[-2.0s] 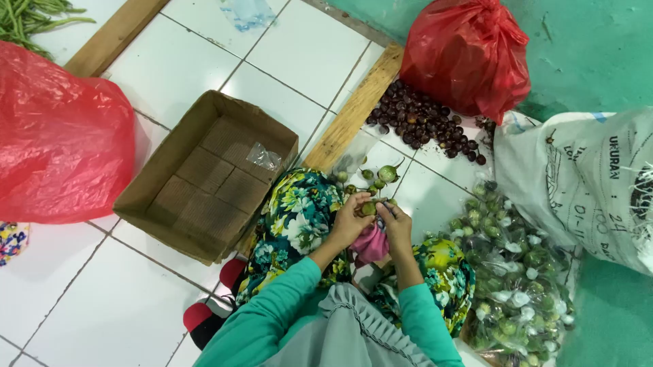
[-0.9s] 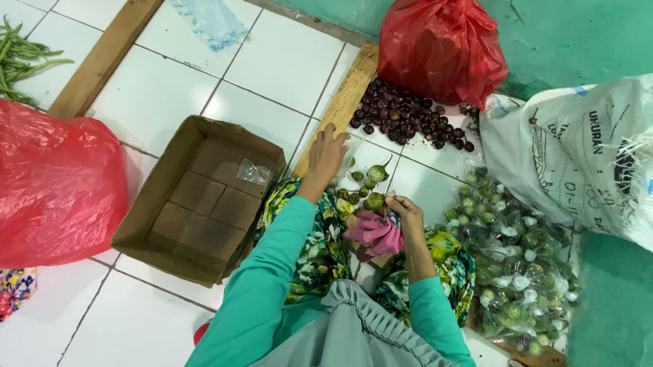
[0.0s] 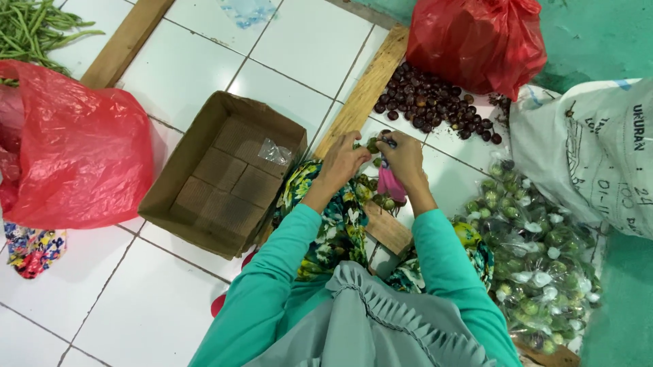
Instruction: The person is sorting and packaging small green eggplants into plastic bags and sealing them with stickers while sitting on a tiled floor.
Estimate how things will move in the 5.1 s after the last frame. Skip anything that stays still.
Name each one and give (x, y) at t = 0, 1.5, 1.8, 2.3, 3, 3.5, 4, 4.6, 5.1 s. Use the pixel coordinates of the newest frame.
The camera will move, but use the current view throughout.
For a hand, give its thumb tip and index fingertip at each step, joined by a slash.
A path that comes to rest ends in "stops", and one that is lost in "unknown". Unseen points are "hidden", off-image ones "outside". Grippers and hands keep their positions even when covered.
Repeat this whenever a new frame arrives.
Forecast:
pink cloth with patterned edge: (390, 181) (442, 246) (442, 251) (447, 243) (442, 240) (441, 236) (407, 236) (404, 237) (410, 234)
small green eggplant: hidden (388, 196) (388, 196) (388, 196) (394, 194) (399, 192) (402, 200) (405, 210) (408, 206)
small clear plastic bag with eggplants: hidden (356, 138) (369, 112) (362, 129) stops
left hand: (366, 158)/(366, 156) (354, 120)/(350, 111) (394, 130)/(397, 124) (393, 165)/(390, 160) (392, 171)/(391, 169) (404, 194)/(408, 180) (416, 208)/(415, 191) (413, 212)/(412, 197) (411, 206)/(416, 194)
right hand: (379, 143)/(384, 136) (478, 219)/(475, 214) (477, 224)/(471, 218) (477, 218)/(472, 213) (466, 215)/(459, 211) (467, 212)/(465, 206) (420, 203)/(421, 197) (422, 196)/(424, 199) (423, 201)/(430, 198)

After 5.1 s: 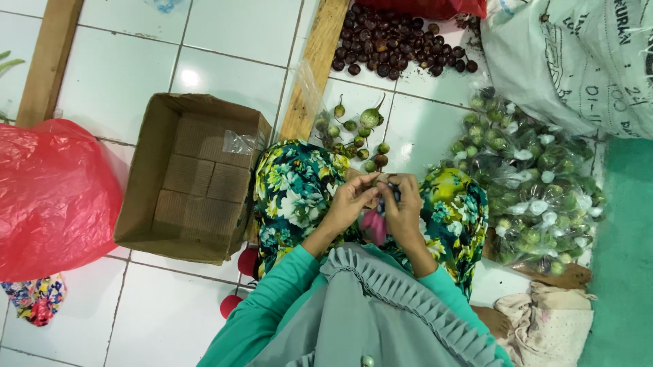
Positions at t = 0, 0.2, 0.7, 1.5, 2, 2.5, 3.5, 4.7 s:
pink cloth with patterned edge: (374, 222) (380, 216) (381, 218) (391, 222) stops
left hand: (375, 188)/(379, 172) (374, 186)/(379, 173) (374, 188)/(383, 183) (374, 186)/(383, 181) (382, 178)/(393, 186) (376, 174)/(386, 190) (383, 178)/(386, 200) (373, 179)/(384, 186)
right hand: (382, 184)/(389, 180) (395, 171)/(396, 171) (397, 173)/(401, 174) (411, 181)/(411, 179) (414, 179)/(413, 178) (401, 176)/(400, 177) (397, 184)/(400, 181) (396, 180)/(400, 177)

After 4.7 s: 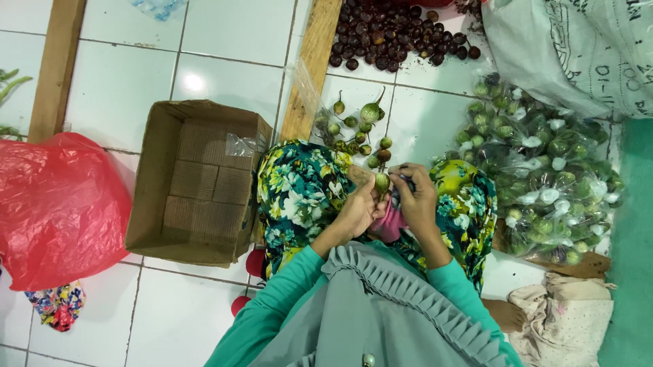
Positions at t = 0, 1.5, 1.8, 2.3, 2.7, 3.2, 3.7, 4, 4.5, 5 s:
pink cloth with patterned edge: (391, 220) (386, 221) (387, 220) (387, 216) (386, 216) (384, 214) (375, 225) (378, 211) stops
left hand: (371, 176)/(382, 183) (382, 189)/(386, 175) (392, 196)/(390, 174) (385, 189)/(372, 176) (383, 190)/(380, 177) (381, 190)/(379, 166) (373, 188)/(371, 168) (374, 189)/(374, 169) (374, 184)/(373, 165) (373, 182)/(378, 169)
right hand: (393, 176)/(397, 173) (395, 179)/(397, 177) (400, 174)/(401, 178) (396, 186)/(400, 181) (401, 176)/(400, 173) (396, 174)/(394, 165) (374, 192)/(375, 183) (380, 178)/(381, 167) (384, 178)/(385, 166) (387, 176)/(388, 164)

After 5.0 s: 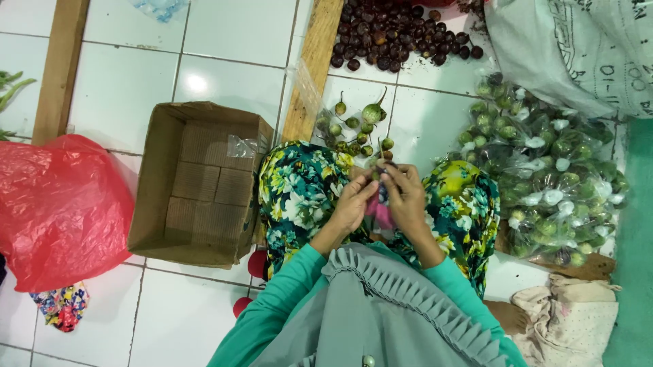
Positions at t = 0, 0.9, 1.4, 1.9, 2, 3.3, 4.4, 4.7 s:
pink cloth with patterned edge: (380, 208) (380, 223) (380, 204) (387, 187) (396, 186) (373, 201) (375, 204) (370, 206)
small green eggplant: (374, 173) (368, 170) (375, 184) (371, 184) (367, 184) (358, 174) (367, 174) (360, 180)
left hand: (374, 180)/(379, 168) (357, 173)/(366, 161) (369, 179)/(379, 171) (364, 178)/(369, 182) (360, 177)/(368, 180) (362, 181)/(355, 164) (374, 182)/(366, 164) (372, 180)/(365, 168)
right hand: (387, 175)/(388, 163) (379, 193)/(379, 183) (383, 176)/(382, 166) (405, 180)/(397, 166) (414, 178)/(407, 162) (385, 186)/(383, 174) (385, 177)/(383, 168) (375, 175)/(376, 166)

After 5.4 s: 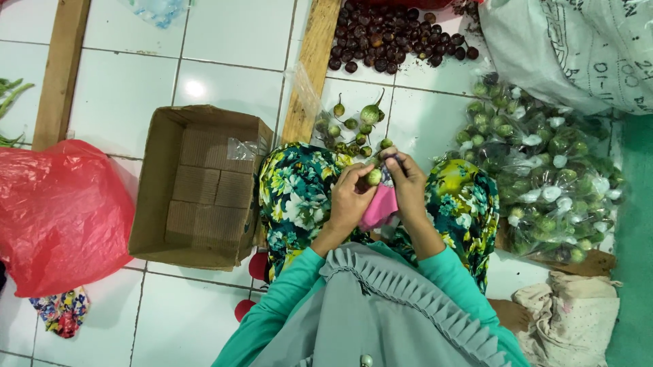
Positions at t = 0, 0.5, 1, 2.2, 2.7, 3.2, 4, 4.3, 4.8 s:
pink cloth with patterned edge: (380, 203) (375, 199) (374, 200) (376, 205) (373, 200) (375, 200) (373, 207) (374, 204) (382, 216)
small green eggplant: (373, 176) (366, 172) (367, 168) (373, 165) (365, 166) (373, 168) stops
left hand: (376, 185)/(370, 167) (369, 180)/(364, 162) (370, 179)/(364, 149) (371, 178)/(375, 163) (368, 176)/(365, 159) (374, 177)/(371, 161) (366, 173)/(367, 160) stops
right hand: (388, 162)/(385, 157) (380, 165)/(379, 159) (384, 167)/(383, 162) (378, 181)/(379, 172) (381, 183)/(377, 167) (385, 180)/(382, 165) (383, 193)/(377, 175) (389, 184)/(385, 169) (387, 192)/(378, 176)

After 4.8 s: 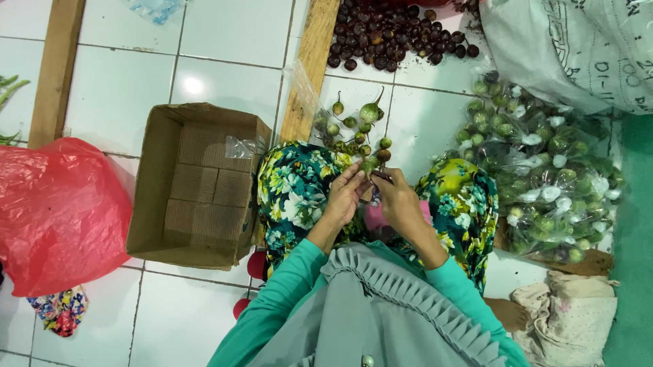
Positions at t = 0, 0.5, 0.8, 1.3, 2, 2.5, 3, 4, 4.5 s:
pink cloth with patterned edge: (380, 215) (371, 214) (371, 196) (375, 211) (376, 205) (365, 210) (360, 185) (360, 189) (365, 183)
small green eggplant: (367, 167) (362, 162) (365, 154) (363, 155) (362, 142) (352, 141) (361, 147) stops
left hand: (362, 174)/(365, 160) (355, 164)/(359, 151) (359, 160)/(363, 148) (355, 159)/(359, 152) (352, 144)/(361, 141) (345, 141)/(356, 139) (357, 149)/(365, 141) (357, 143)/(365, 133) (355, 147)/(360, 140)
right hand: (384, 190)/(375, 174) (376, 196)/(368, 177) (378, 170)/(372, 152) (375, 181)/(374, 162) (383, 175)/(381, 153) (368, 193)/(364, 173) (370, 177)/(366, 150) (374, 166)/(367, 141) (382, 163)/(374, 140)

